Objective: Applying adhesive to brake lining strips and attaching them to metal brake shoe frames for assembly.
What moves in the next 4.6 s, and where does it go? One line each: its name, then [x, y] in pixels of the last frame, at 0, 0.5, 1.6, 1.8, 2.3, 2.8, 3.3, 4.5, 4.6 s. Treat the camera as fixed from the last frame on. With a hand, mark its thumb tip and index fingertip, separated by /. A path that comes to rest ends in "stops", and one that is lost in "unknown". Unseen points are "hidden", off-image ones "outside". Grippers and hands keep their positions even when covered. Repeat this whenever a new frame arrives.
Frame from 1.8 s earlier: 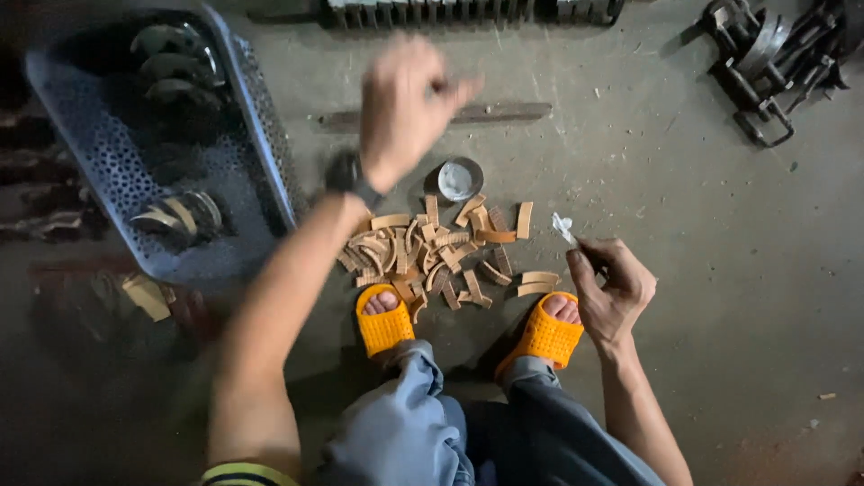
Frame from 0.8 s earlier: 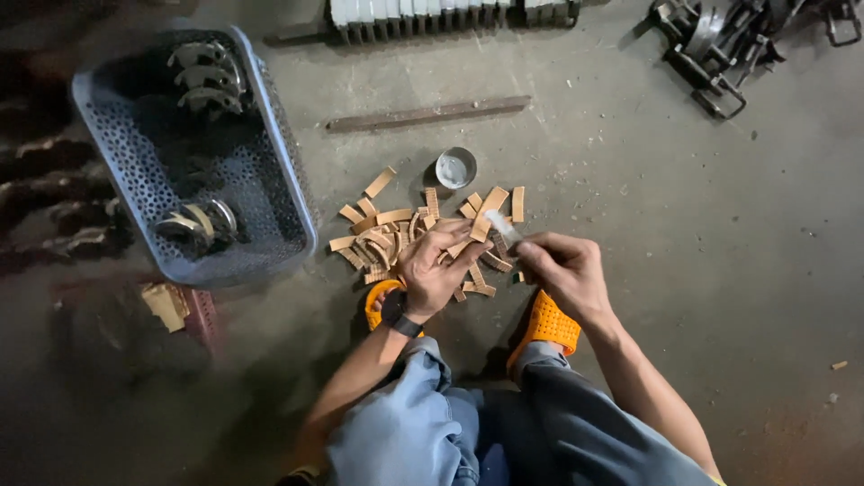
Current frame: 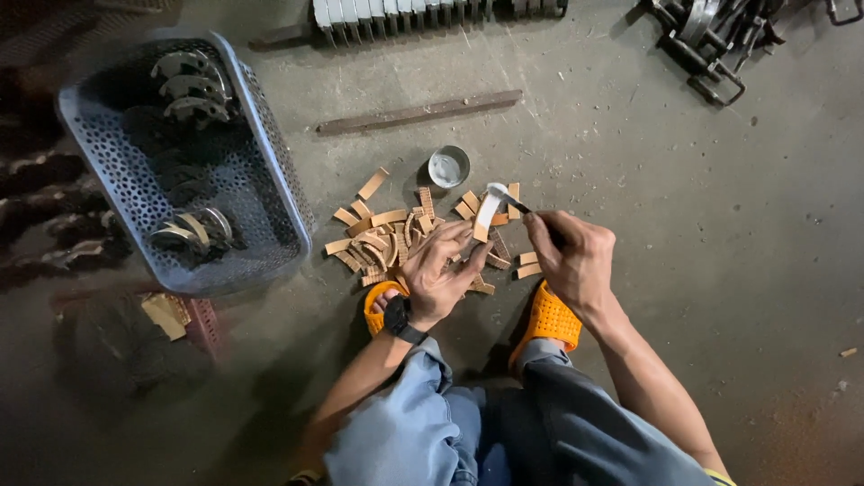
small metal adhesive spatula: [516, 204] [485, 205] [518, 192] [498, 199] [547, 150] [551, 183] [592, 174] [530, 201] [553, 186]
tan curved brake lining strip: [486, 213] [485, 254] [466, 190] [474, 190] [446, 67] hidden hidden hidden hidden
tan curved brake lining strip: [514, 198] [514, 198] [514, 198] [514, 198] [514, 198] [514, 198] [514, 198] [500, 196] [495, 194]
left hand: [490, 245]/[471, 245] [485, 231]/[496, 211] [466, 220]/[451, 214] [473, 220]/[460, 217] [437, 105]/[426, 93] outside [519, 150]/[504, 151] [498, 229]/[480, 222] [498, 227]/[477, 221]
right hand: [535, 218]/[529, 231] [501, 226]/[495, 216] [524, 203]/[520, 211] [513, 211]/[509, 219] [558, 168]/[550, 180] [561, 192]/[554, 201] [594, 183]/[585, 206] [542, 215]/[542, 233] [560, 210]/[555, 225]

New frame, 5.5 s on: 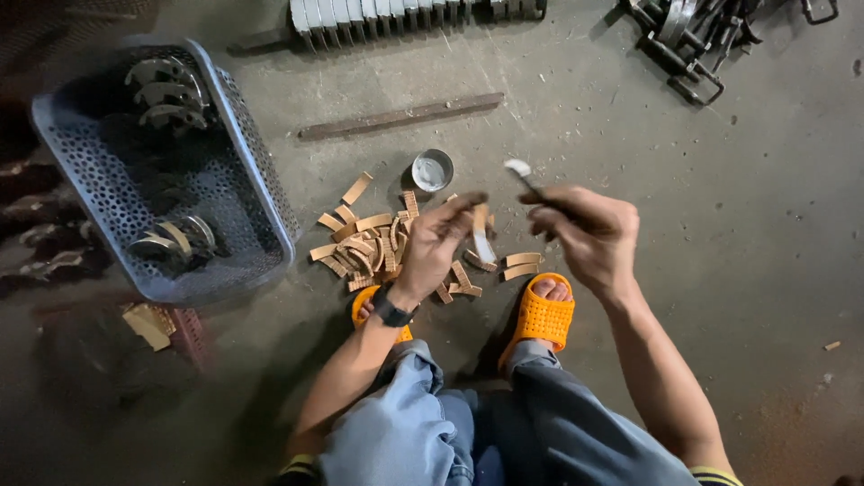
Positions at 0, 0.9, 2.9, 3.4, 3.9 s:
small metal adhesive spatula: [528, 182] [496, 208] [520, 180] [515, 214] [513, 228]
tan curved brake lining strip: [482, 234] [487, 186] hidden hidden hidden
left hand: [473, 219]/[488, 199] [476, 216]/[460, 211] unknown
right hand: [529, 207]/[527, 205] [511, 219]/[509, 236] [531, 193]/[525, 209] [517, 225]/[521, 222] [517, 242]/[518, 239]

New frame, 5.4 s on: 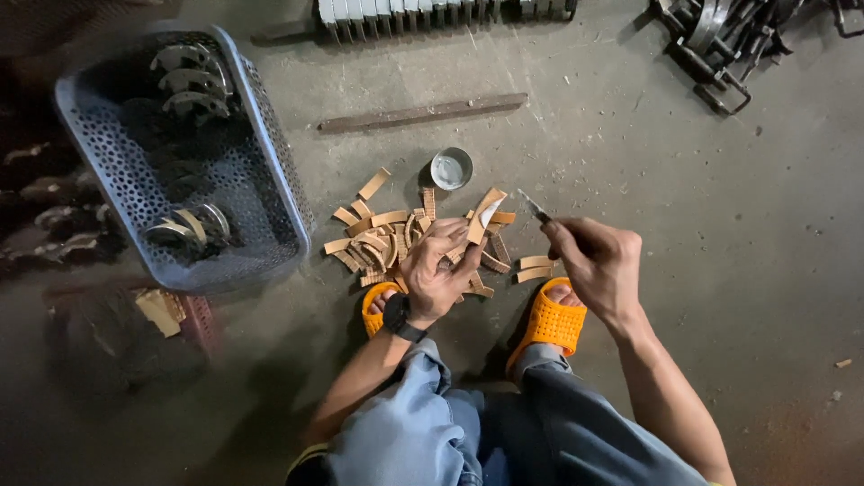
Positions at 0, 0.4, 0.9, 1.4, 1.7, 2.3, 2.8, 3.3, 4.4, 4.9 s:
small metal adhesive spatula: [537, 211] [517, 213] [527, 226] [517, 201] [526, 177] [498, 226] [506, 224] [557, 196] [553, 213] [560, 208]
tan curved brake lining strip: [483, 215] [491, 219] [482, 211] [488, 249] [502, 230] [485, 211] [487, 215] [454, 177] hidden hidden
left hand: [487, 241]/[466, 241] [488, 242]/[475, 239] [475, 233]/[462, 216] [481, 232]/[498, 208] [492, 246]/[475, 208] [478, 239]/[463, 232] [484, 241]/[470, 240] [452, 200]/[434, 197] outside [462, 238]/[465, 229]
right hand: [541, 229]/[537, 242] [538, 229]/[530, 239] [546, 230]/[541, 235] [521, 225]/[517, 217] [520, 208]/[522, 206] [507, 238]/[512, 258] [519, 238]/[516, 247] [564, 211]/[555, 225] [562, 223]/[557, 231] [558, 220]/[572, 218]

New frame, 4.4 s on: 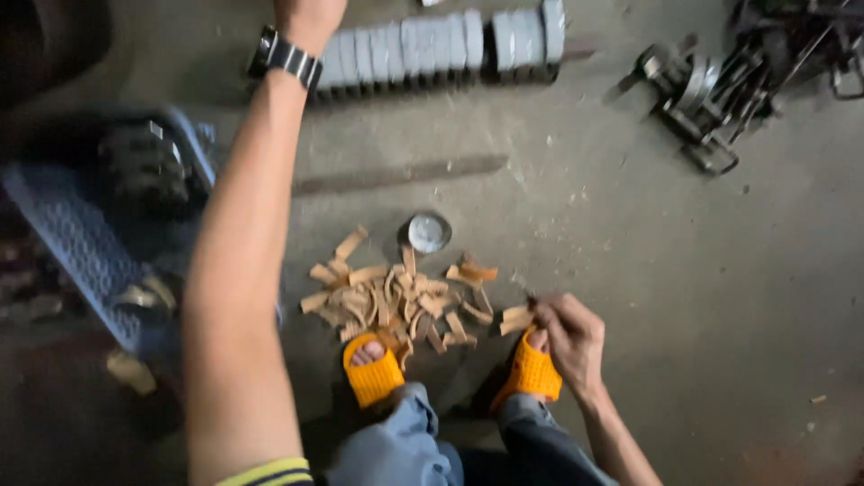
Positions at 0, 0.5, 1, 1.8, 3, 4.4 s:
small metal adhesive spatula: [529, 297] [537, 293] [550, 309] [521, 308] [475, 340] [469, 313]
tan curved brake lining strip: [517, 312] [517, 312] [525, 320] [488, 324] stops
tan curved brake lining strip: [516, 324] [516, 324] [522, 331] [485, 333] stops
left hand: [389, 2]/[386, 1] [438, 312]/[441, 305] [513, 326]/[511, 319] [448, 320]/[451, 309] [454, 358]/[433, 358] [452, 332]/[455, 299]
right hand: [539, 309]/[534, 315] [535, 306]/[548, 304] [548, 321]/[558, 320] [522, 321]/[530, 321] [490, 355]/[492, 372] [469, 343]/[470, 335]

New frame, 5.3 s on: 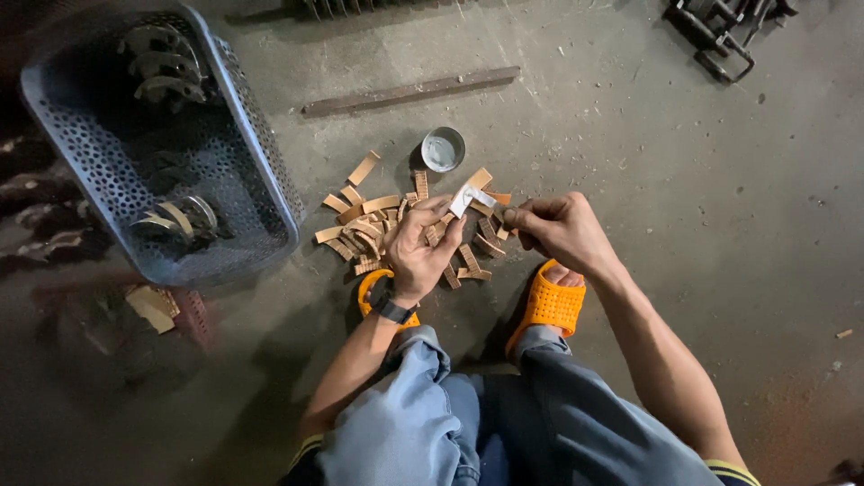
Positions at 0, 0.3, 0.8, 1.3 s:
small metal adhesive spatula: [491, 204] [524, 188] [491, 208] [506, 203]
tan curved brake lining strip: [470, 192] [459, 191] [467, 198] [450, 193]
left hand: [460, 218]/[443, 214] [449, 220]/[435, 214] [458, 223]/[442, 219] [445, 220]/[426, 223]
right hand: [505, 216]/[520, 242] [534, 202]/[532, 216] [494, 217]/[504, 221] [518, 223]/[516, 225]

